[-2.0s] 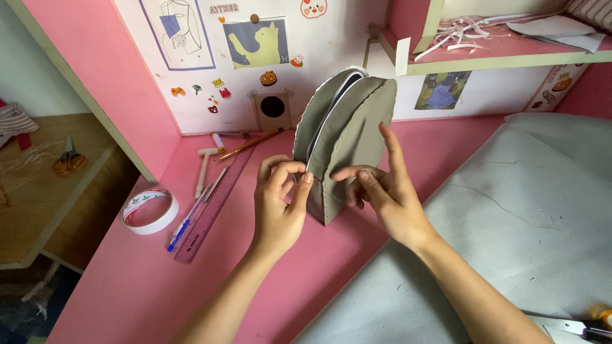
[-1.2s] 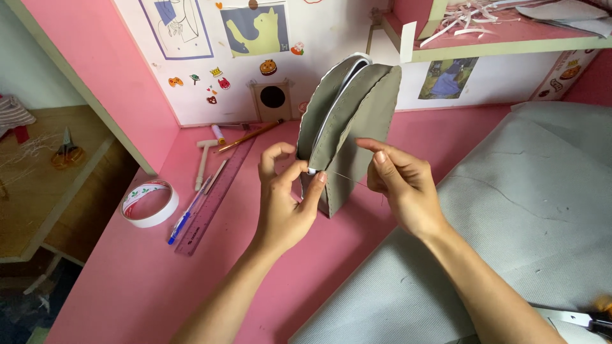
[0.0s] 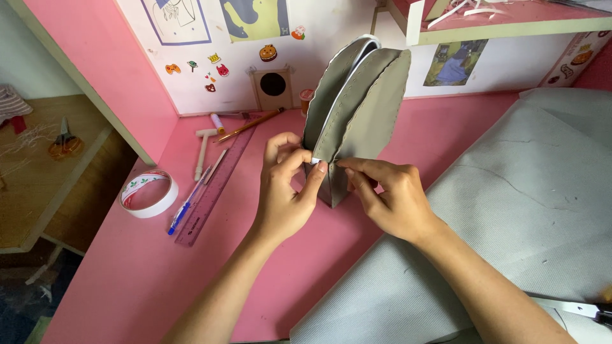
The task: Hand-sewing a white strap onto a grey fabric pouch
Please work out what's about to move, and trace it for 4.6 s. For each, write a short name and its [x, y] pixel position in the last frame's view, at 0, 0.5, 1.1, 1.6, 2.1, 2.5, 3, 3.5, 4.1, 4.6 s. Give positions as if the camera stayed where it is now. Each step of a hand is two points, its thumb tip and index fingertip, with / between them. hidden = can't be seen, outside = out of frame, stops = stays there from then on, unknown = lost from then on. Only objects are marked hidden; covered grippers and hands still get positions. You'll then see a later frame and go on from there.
grey fabric pouch with white trim: [354, 113] [354, 113] [356, 113] [354, 114] [352, 122] [359, 127] [365, 136] [366, 133] [379, 132] [377, 124]
sewing needle with thread: [337, 163] [340, 165] [342, 164] [347, 172] hidden hidden hidden hidden hidden hidden
left hand: [322, 166]/[312, 169] [325, 167]/[316, 172] [327, 166]/[320, 162] [336, 183]/[334, 172] [339, 181]/[335, 178] [351, 188]/[349, 179] [344, 189]/[306, 121] [368, 219]/[339, 126] [346, 187]/[361, 164] [377, 180]/[380, 164]
right hand: [351, 169]/[339, 164] [354, 166]/[344, 165] [356, 171]/[345, 164] [355, 172]/[351, 170] [354, 178]/[368, 157] [374, 157]/[375, 156] [402, 149]/[412, 158] [380, 158]/[395, 166] [410, 146]/[397, 148] [413, 152]/[393, 131]

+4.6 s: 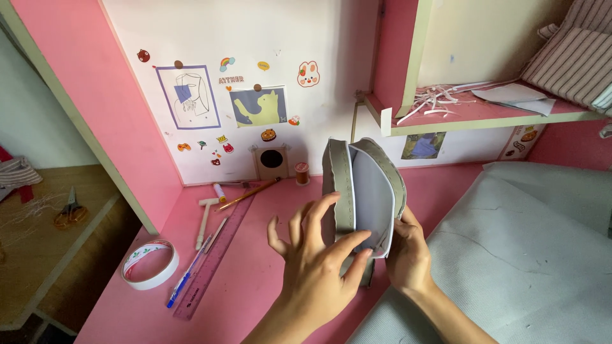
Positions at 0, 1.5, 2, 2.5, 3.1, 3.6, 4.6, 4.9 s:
grey fabric pouch with white trim: [363, 203] [365, 198] [354, 198] [350, 201] [347, 204] [349, 207] [334, 209] [328, 208]
sewing needle with thread: hidden hidden hidden [356, 230] [367, 233] [368, 235] [366, 241] [353, 239]
left hand: [366, 252]/[368, 238] [370, 233]/[365, 236] [362, 239]/[369, 243] [348, 229]/[364, 226] [358, 231]/[361, 224] [359, 229]/[364, 226] [364, 238]/[367, 246] [337, 243]/[351, 229]
right hand: [396, 224]/[378, 206] [393, 210]/[395, 239] [368, 219]/[369, 235] [370, 221]/[371, 234] [395, 227]/[401, 203] [383, 233]/[378, 235] [361, 220]/[362, 246] [355, 249]/[345, 241]

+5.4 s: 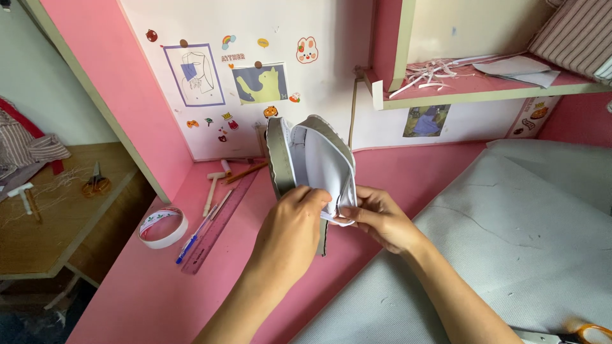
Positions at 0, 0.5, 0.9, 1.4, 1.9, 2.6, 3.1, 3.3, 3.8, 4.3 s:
grey fabric pouch with white trim: [312, 175] [313, 173] [317, 174] [316, 175] [324, 176] [342, 181] [322, 182] [271, 206] [261, 230] [262, 233]
left hand: [317, 204]/[323, 203] [317, 212]/[324, 206] [316, 218]/[330, 206] [310, 228]/[324, 210] [345, 210]/[351, 207] [365, 216]/[371, 194] [354, 206]/[340, 229] [283, 220]/[282, 239] [280, 281]/[286, 297] [279, 288]/[267, 310]
right hand: [336, 210]/[328, 193] [339, 206]/[333, 194] [345, 205]/[338, 198] [341, 202]/[337, 200] [377, 174]/[358, 203] [384, 171]/[372, 187] [411, 195]/[369, 194] [310, 293]/[304, 199] [301, 265]/[283, 241] [308, 256]/[285, 242]

